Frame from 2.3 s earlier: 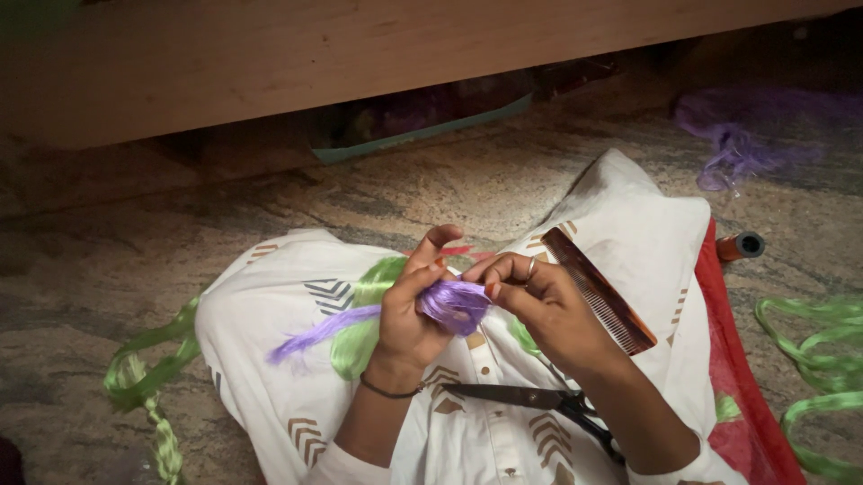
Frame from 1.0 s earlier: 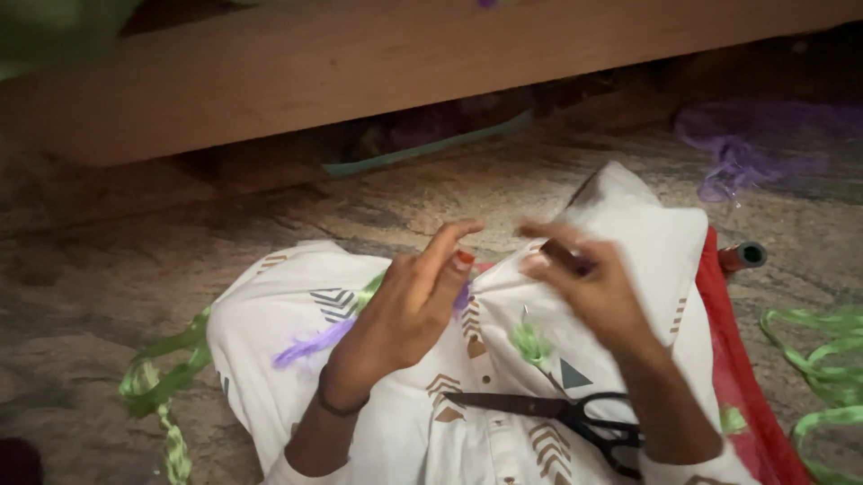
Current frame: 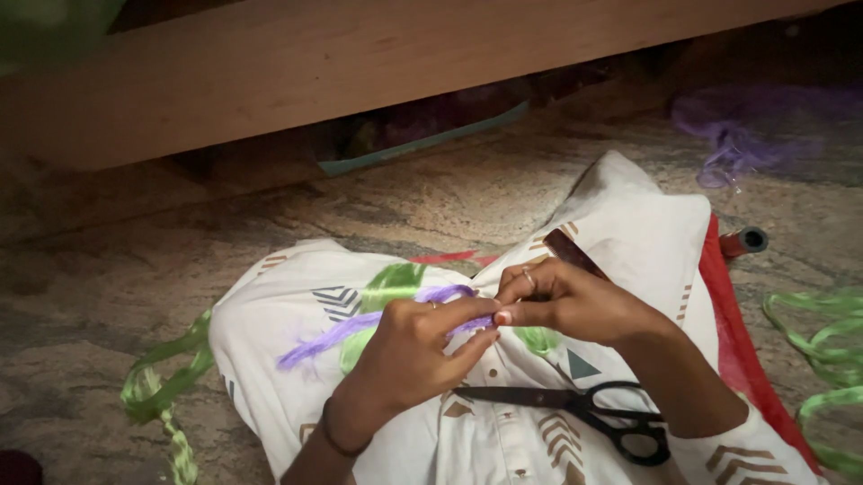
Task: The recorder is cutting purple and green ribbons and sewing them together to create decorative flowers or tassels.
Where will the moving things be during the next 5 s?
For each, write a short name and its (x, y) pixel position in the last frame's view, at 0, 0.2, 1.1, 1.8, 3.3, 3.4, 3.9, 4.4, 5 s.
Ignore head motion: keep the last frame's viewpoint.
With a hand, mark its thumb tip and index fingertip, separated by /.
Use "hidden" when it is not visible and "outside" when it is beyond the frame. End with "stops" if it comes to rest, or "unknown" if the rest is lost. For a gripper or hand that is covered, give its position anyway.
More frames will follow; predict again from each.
purple silk thread bundle: (438, 307) (385, 314) (441, 299) (441, 294) (436, 297) (437, 299) (433, 306) (428, 306) (438, 304)
sewing needle: hidden hidden hidden hidden (475, 277) (471, 280) (462, 282) (471, 288) (476, 305)
left hand: (495, 337)/(495, 311) (498, 319)/(499, 303) (457, 269)/(461, 270) (464, 274)/(466, 273) (457, 276)/(462, 276) (450, 277)/(456, 275) (444, 282)/(446, 280) (449, 285)/(453, 292) (458, 278)/(468, 281)
right hand: (500, 320)/(497, 328) (510, 303)/(502, 306) (536, 277)/(517, 244) (565, 271)/(559, 260) (494, 285)/(489, 281) (485, 290)/(480, 282) (479, 296)/(472, 285) (484, 300)/(485, 298) (482, 288)/(473, 269)

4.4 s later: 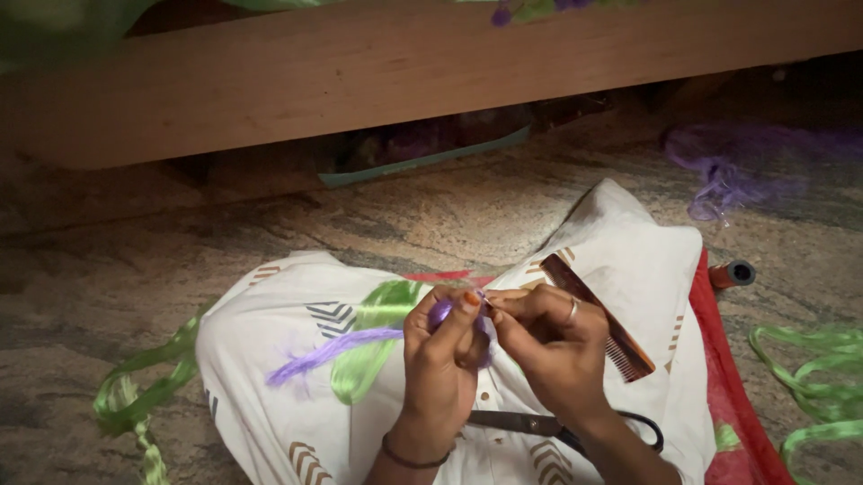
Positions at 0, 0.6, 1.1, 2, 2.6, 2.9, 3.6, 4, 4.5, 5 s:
purple silk thread bundle: (442, 318) (453, 317) (475, 327) (483, 325) (480, 321) (467, 308) (465, 316) (473, 334) (476, 309) (488, 320)
sewing needle: (485, 302) (492, 320) (509, 316) (516, 318) (511, 320) (499, 342) hidden hidden (501, 306) (504, 296)
left hand: (465, 298)/(468, 305) (473, 292)/(483, 295) (474, 290)/(492, 295) (521, 336)/(515, 306) (508, 325)/(504, 305) (499, 307)/(498, 298) (497, 316)/(491, 298) (508, 340)/(495, 316) (496, 295)/(497, 293) (493, 298)/(488, 290)
right hand: (498, 314)/(499, 313) (499, 303)/(493, 283) (522, 298)/(524, 297) (522, 305)/(514, 310) (517, 301)/(507, 309) (522, 304)/(508, 284) (502, 306)/(493, 304) (503, 314)/(496, 318) (515, 313)/(504, 315) (513, 307)/(507, 302)

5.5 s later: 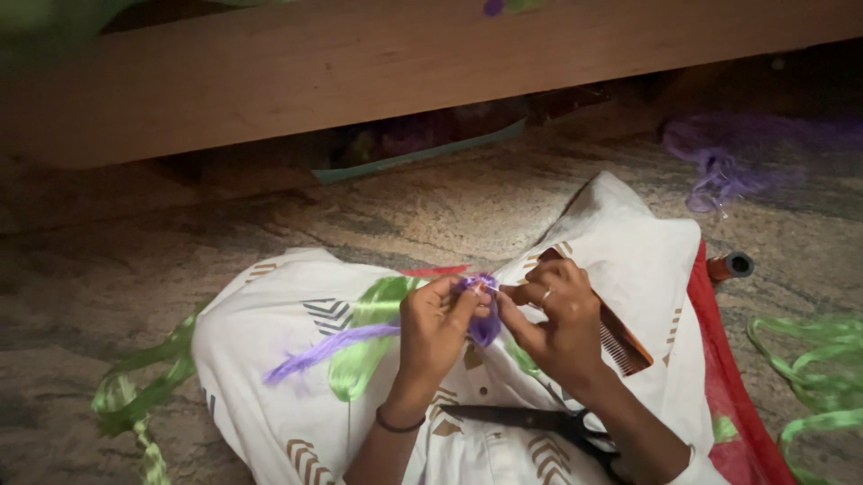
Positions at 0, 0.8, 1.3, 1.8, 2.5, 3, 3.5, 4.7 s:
purple silk thread bundle: (481, 313) (442, 165) (477, 108) (519, 172) (599, 206) (686, 214) (593, 277) (566, 301)
brown comb: (607, 321) (607, 321) (607, 321) (607, 321) (607, 321) (635, 334) (661, 237) (615, 275)
sewing needle: (491, 290) (534, 75) outside (602, 27) (758, 63) (652, 191) (529, 337) (490, 376)
left hand: (475, 290)/(484, 290) (332, 288)/(338, 286) (443, 236)/(449, 232) (454, 157)/(455, 116) (705, 89)/(710, 82) (639, 205)/(646, 205) (522, 301)/(532, 305) (485, 324)/(494, 307)
right hand: (503, 297)/(510, 290) (555, 91)/(575, 100) (477, 31)/(506, 35) (541, 113)/(547, 113) (625, 273)/(635, 257) (625, 333)/(633, 316) (666, 266)/(668, 259) (639, 302)/(638, 276)

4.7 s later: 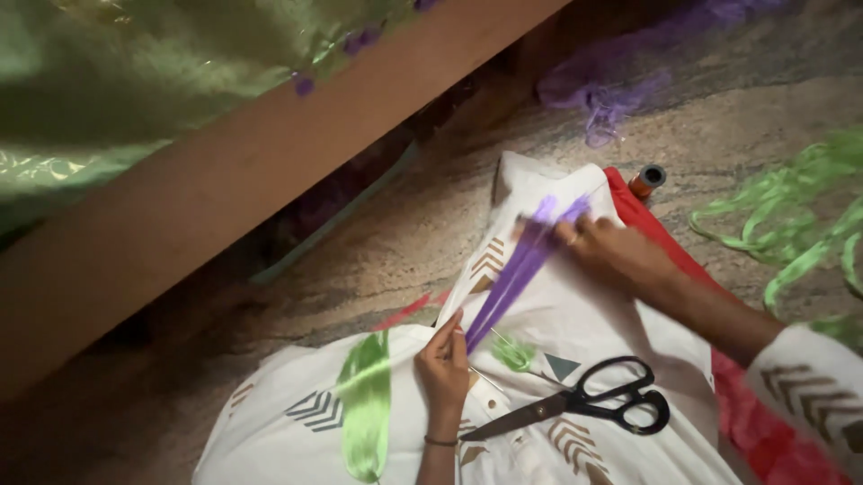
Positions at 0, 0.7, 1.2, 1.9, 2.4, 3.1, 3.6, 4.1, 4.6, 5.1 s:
purple silk thread bundle: (519, 273) (521, 263) (515, 262) (522, 255) (511, 262) (507, 257) (510, 263) (519, 248) stops
brown comb: (546, 230) (507, 299) (533, 251) (544, 251) (566, 188) (564, 198) (550, 209) (601, 154) (559, 208) (611, 146)
right hand: (580, 244)/(568, 221) (550, 294)/(521, 266) (572, 260)/(547, 238) (570, 253)/(558, 237) (582, 216)/(574, 201) (582, 210)/(569, 193) (593, 211)/(575, 193) (605, 197)/(595, 187) (587, 228)/(572, 204) (608, 187)/(607, 183)

